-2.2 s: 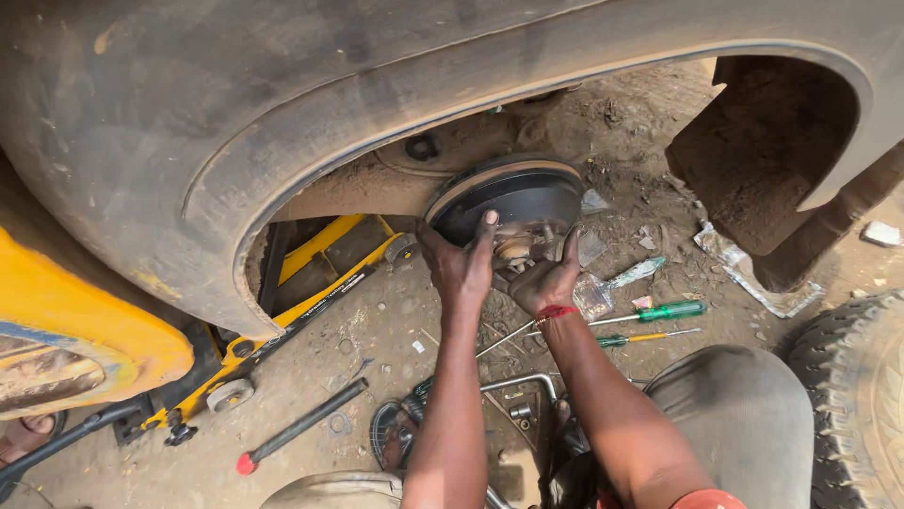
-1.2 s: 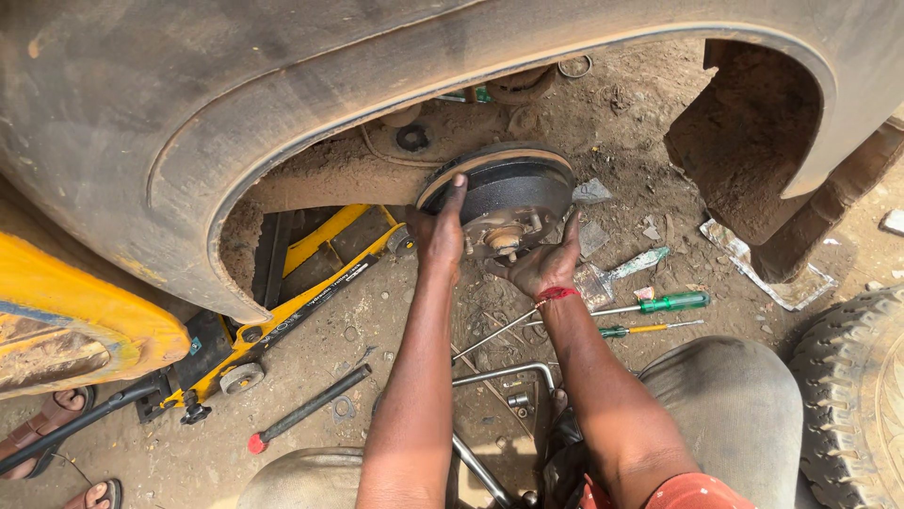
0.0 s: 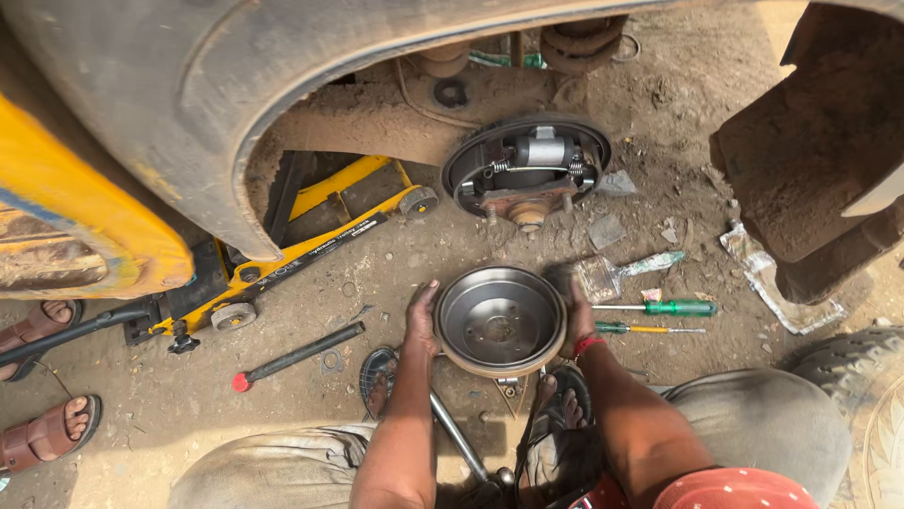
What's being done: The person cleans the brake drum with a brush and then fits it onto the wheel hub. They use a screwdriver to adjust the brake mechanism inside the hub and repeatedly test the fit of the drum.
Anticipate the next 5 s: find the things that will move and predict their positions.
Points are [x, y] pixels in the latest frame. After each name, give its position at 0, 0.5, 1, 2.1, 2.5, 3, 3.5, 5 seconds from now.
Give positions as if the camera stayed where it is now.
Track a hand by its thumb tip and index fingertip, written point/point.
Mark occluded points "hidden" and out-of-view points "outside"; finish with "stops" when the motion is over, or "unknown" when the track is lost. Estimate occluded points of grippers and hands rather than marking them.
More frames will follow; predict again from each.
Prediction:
dark metal brake drum: [500, 321] [471, 314] [471, 336] stops
green-handled screwdriver with yellow shaft: [636, 328] [636, 328] [636, 328] [568, 158] [559, 155] [555, 167] [533, 160] [573, 100]
left hand: [436, 280]/[435, 279] [421, 273]/[398, 274] [450, 202]/[399, 174] [489, 186]/[461, 125] [495, 180]/[460, 122] stops
right hand: [580, 278]/[541, 291] [529, 311]/[550, 313] [588, 324]/[602, 306] [557, 169]/[569, 137] [547, 169]/[565, 147] [538, 178]/[551, 162] [506, 177]/[523, 155] [541, 113]/[561, 84]

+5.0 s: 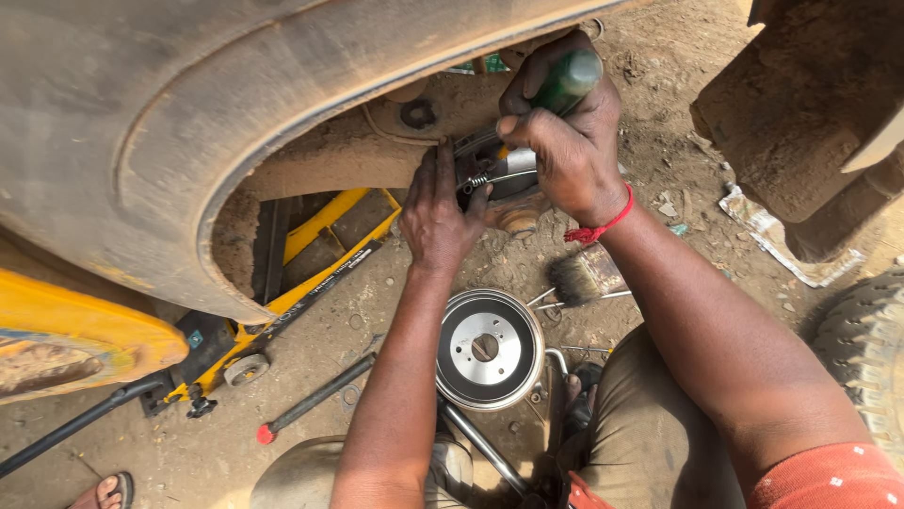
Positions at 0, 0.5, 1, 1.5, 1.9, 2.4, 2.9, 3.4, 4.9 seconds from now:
green-handled screwdriver with yellow shaft: [544, 106] [546, 120] [513, 101] [536, 112] [546, 135] [537, 118] [508, 130] [506, 122] [668, 258]
left hand: [485, 192]/[443, 139] [482, 188]/[441, 138] [481, 189]/[443, 138] [486, 194]/[448, 143] [479, 194]/[443, 143] [484, 193]/[444, 144] [486, 194]/[450, 143] [483, 191]/[447, 142] [536, 400]/[510, 346]
right hand: [515, 121]/[531, 90] [514, 142]/[537, 111] [502, 91]/[503, 87] [526, 102]/[528, 104] [543, 123]/[553, 114] [514, 96]/[524, 118] [509, 67]/[500, 84] [515, 42]/[517, 82] [633, 251]/[626, 239]

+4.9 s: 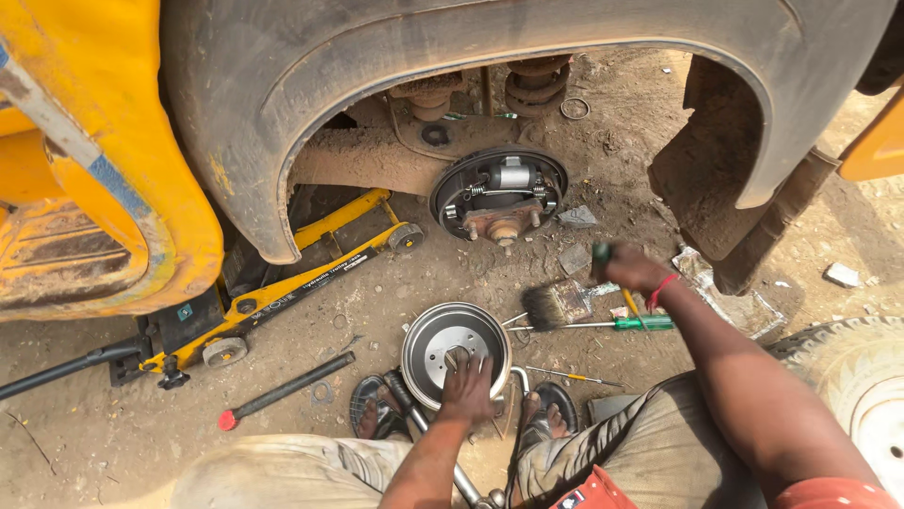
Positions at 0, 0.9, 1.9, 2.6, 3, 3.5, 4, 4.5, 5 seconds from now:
dark metal brake drum: [455, 355] [453, 366] [585, 307] [518, 196] [506, 185] [508, 196] [506, 192] stops
green-handled screwdriver with yellow shaft: [619, 283] [610, 339] stops
worn paint brush: [569, 300] [576, 310] hidden [591, 281] stops
left hand: [499, 403]/[483, 353] [471, 407]/[470, 401] [517, 285]/[515, 296] [484, 209]/[467, 179] [468, 212]/[408, 174] [473, 206]/[424, 168] [492, 194]/[438, 151] [473, 191]/[417, 161] [469, 189]/[439, 164]
right hand: [592, 274]/[588, 266] [588, 320]/[578, 287] [653, 253]/[607, 246] [597, 217]/[565, 212] [592, 205]/[576, 201] [592, 223]/[567, 224] [584, 221]/[560, 215] stops

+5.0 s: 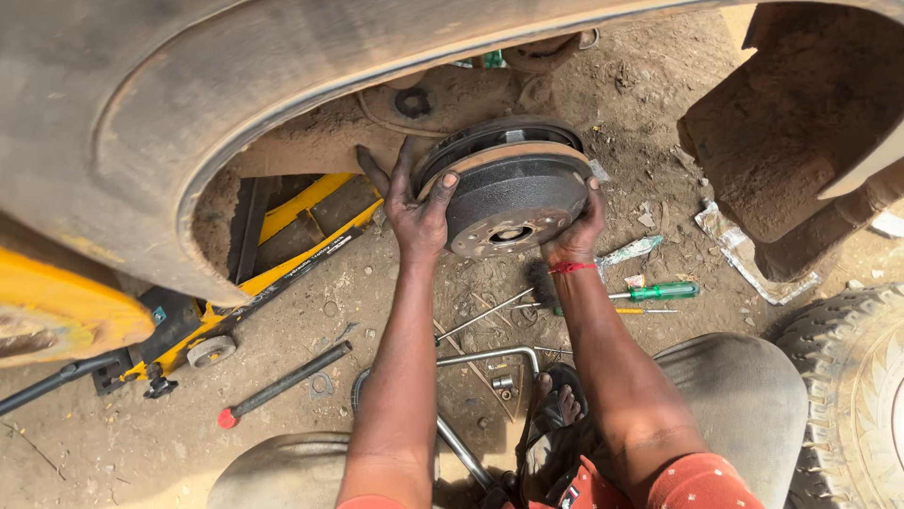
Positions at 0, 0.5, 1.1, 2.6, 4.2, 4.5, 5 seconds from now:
dark metal brake drum: [508, 199] [512, 201] [509, 195] [515, 185] [539, 166] [515, 185] [464, 183]
steel ball-peen hammer: [463, 451] [463, 451] [463, 451] [463, 451] [463, 451] [463, 438] [498, 402]
left hand: [453, 179]/[410, 137] [468, 177]/[419, 130] [434, 180]/[384, 169] [484, 176]/[389, 143] [502, 191]/[464, 140] [482, 230]/[439, 161] [413, 268]/[385, 232]
right hand: [597, 184]/[575, 172] [599, 192]/[552, 178] [595, 172]/[556, 163] [545, 202]/[581, 189] [472, 401]/[490, 389] [458, 440]/[444, 431] [499, 430]/[492, 415]

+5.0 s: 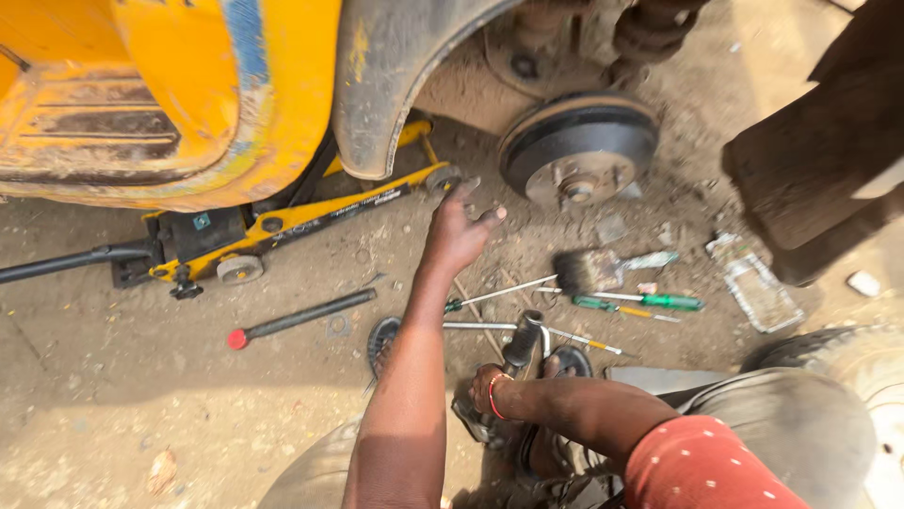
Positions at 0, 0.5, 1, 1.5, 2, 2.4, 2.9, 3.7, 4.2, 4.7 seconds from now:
dark metal brake drum: [579, 148] [566, 153] [568, 159] [579, 173] [573, 156] [574, 158] [577, 162] [579, 166] [586, 169] [577, 160]
steel ball-peen hammer: [501, 375] [579, 350] [577, 222] [580, 288] [564, 235] [549, 242] [504, 256] stops
left hand: [505, 209]/[479, 174] [514, 132]/[493, 126] [518, 157]/[511, 140] [548, 165]/[520, 138] [537, 201]/[497, 148] [540, 199]/[497, 149] [628, 216]/[584, 154] [510, 219]/[482, 223] [619, 211]/[657, 226] [556, 165]/[491, 187]
right hand: [482, 409]/[477, 394] [614, 356]/[614, 339] [636, 279]/[641, 277] [642, 299]/[643, 280] [640, 275]/[651, 268] [631, 285]/[635, 275] [622, 248]/[593, 258] [629, 214]/[623, 229] [528, 232]/[524, 191] [658, 187]/[626, 220]

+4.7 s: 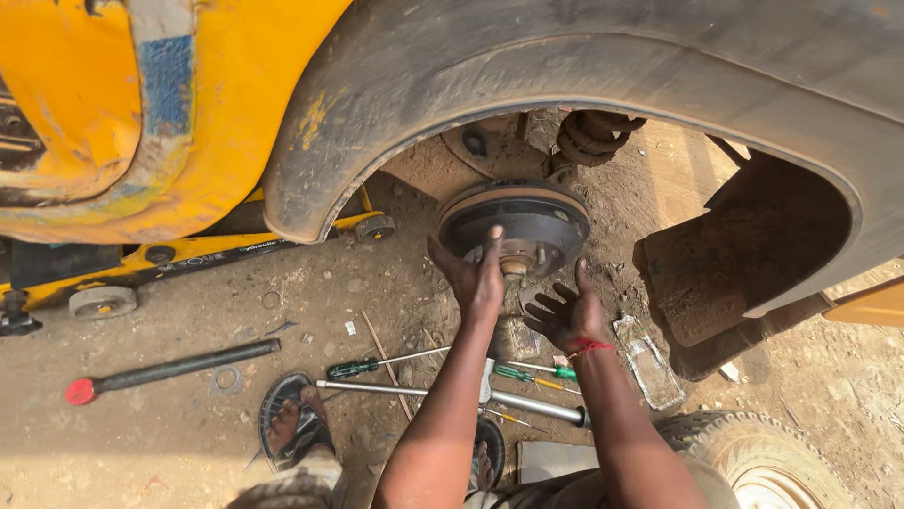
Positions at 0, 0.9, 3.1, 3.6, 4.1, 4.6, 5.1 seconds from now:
dark metal brake drum: [514, 229] [496, 229] [536, 232] [692, 392] [540, 263] [529, 228] [530, 215]
left hand: [495, 233]/[427, 244] [501, 308]/[508, 291] [478, 244]/[410, 227] unknown
right hand: [584, 264]/[552, 288] [482, 310]/[484, 284] unknown

